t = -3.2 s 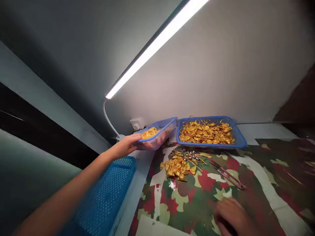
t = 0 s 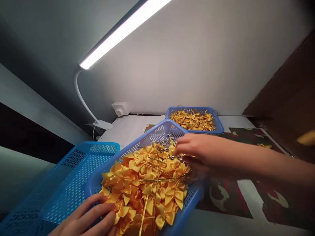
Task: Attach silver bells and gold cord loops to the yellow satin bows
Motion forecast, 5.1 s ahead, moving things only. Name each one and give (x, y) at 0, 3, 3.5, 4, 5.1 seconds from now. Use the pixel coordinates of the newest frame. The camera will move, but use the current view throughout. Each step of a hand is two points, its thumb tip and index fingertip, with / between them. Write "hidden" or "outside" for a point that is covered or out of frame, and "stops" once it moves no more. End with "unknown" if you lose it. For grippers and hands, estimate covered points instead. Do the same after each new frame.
large blue basket of yellow bows: (145, 180) hidden hidden (127, 126) (137, 127)
right hand: (184, 160)/(182, 165) (162, 141)/(176, 145) (182, 120)/(191, 130) (175, 139)/(178, 142) (188, 157)/(187, 157)

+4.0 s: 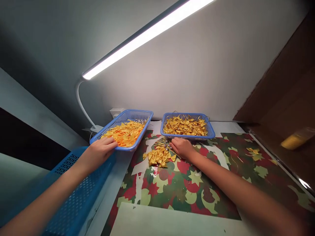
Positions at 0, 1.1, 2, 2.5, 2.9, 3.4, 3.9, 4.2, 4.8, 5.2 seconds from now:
large blue basket of yellow bows: (124, 131) (134, 132) stops
yellow satin bow: hidden hidden (194, 160) (195, 166) (195, 170) (195, 172) (195, 172) (195, 172) (195, 172) (196, 181)
needle with yellow thread: hidden hidden hidden (240, 156) (236, 157) (214, 155) (196, 150) (196, 142) (247, 114) (249, 113)
left hand: (115, 145)/(116, 150) (152, 163)/(152, 161) (201, 161)/(198, 163) (198, 171)/(197, 167) (193, 172)/(198, 168) (210, 154)/(210, 166) (199, 150)/(198, 161) (196, 149)/(196, 159) (199, 159)/(197, 168) (195, 179)/(190, 177)
right hand: (170, 143)/(173, 147) (182, 161)/(181, 161) (203, 160)/(199, 159) (246, 154)/(247, 157) (237, 154)/(238, 160) (216, 153)/(217, 158) (198, 149)/(196, 152) (201, 134)/(199, 139) (242, 113)/(247, 119) (246, 114)/(248, 121)

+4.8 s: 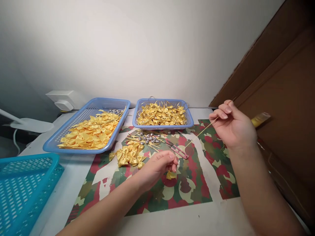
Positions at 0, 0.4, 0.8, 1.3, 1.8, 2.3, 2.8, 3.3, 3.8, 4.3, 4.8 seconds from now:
yellow satin bow: (171, 174) (173, 177) (174, 178) (167, 153) stops
needle with yellow thread: (231, 102) (239, 101) (202, 115) (177, 142) (171, 154) (170, 156) (169, 158) stops
left hand: (177, 156)/(174, 166) (172, 174)/(167, 172) (173, 183)/(169, 177) (172, 155)/(163, 154) (167, 153)/(162, 154) (169, 159)/(167, 151) stops
right hand: (225, 100)/(229, 108) (233, 102)/(234, 111) (199, 119)/(197, 120) (179, 139)/(177, 142) (175, 156)/(172, 157) (173, 158)/(170, 161) (173, 159)/(170, 162) (173, 159)/(171, 164) stops

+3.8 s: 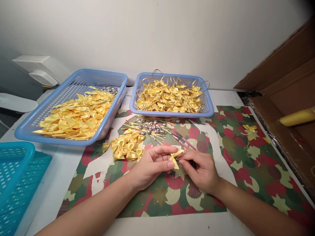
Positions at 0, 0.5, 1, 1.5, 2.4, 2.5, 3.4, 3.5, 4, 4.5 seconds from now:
yellow satin bow: (175, 157) (175, 157) (175, 157) (175, 159) (178, 164) (178, 165) (177, 163) stops
left hand: (175, 164)/(175, 151) (175, 165)/(175, 150) (175, 164)/(175, 151) (176, 166)/(176, 153) (180, 172)/(182, 156) (179, 171)/(181, 156) (178, 167)/(179, 154) (179, 168)/(181, 155) (177, 166)/(178, 153) (178, 167)/(181, 154)

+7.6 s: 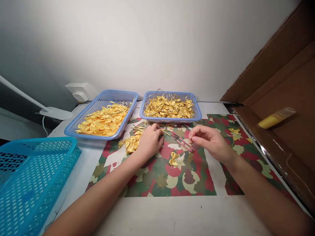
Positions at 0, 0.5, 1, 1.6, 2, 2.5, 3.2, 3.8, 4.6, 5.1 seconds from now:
needle with yellow thread: (190, 139) (188, 129) (181, 135) (183, 143) (187, 146) (186, 150) (188, 153) (179, 154) stops
gold cord loop: hidden (164, 132) (172, 137) (178, 147) (173, 152) (178, 152) (177, 154) stops
left hand: (163, 137)/(163, 136) (165, 132)/(165, 135) (175, 136)/(173, 134) (178, 145)/(177, 140) (170, 142)/(169, 141) (179, 155)/(184, 157) (174, 151)/(168, 161) (179, 154)/(174, 165) (179, 157)/(175, 167) (179, 157)/(176, 167)
right hand: (190, 137)/(192, 141) (190, 130)/(190, 134) (184, 135)/(182, 132) (185, 144)/(186, 150) (186, 145)/(190, 151) (185, 150)/(189, 155) (188, 153)/(194, 158) (182, 154)/(177, 156) (182, 155)/(181, 160) (184, 155)/(184, 162)

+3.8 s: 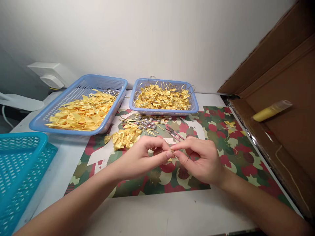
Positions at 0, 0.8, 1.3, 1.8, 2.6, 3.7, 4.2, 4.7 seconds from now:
needle with yellow thread: (173, 151) (174, 153) (175, 152) (183, 136) hidden hidden (177, 130) (174, 138)
gold cord loop: (173, 152) (173, 153) (172, 154) (155, 127) hidden hidden hidden hidden
left hand: (174, 153)/(167, 164) (173, 155)/(169, 165) (173, 155)/(169, 165) (154, 125)/(148, 135) (217, 124)/(216, 119) (171, 120)/(169, 123) (169, 124)/(170, 122) (172, 127)/(171, 130)
right hand: (177, 152)/(172, 154) (177, 152)/(175, 158) (179, 152)/(178, 160) (186, 135)/(189, 139) (160, 166)/(159, 162) (165, 166)/(161, 163) (182, 133)/(178, 131) (175, 137)/(181, 137)

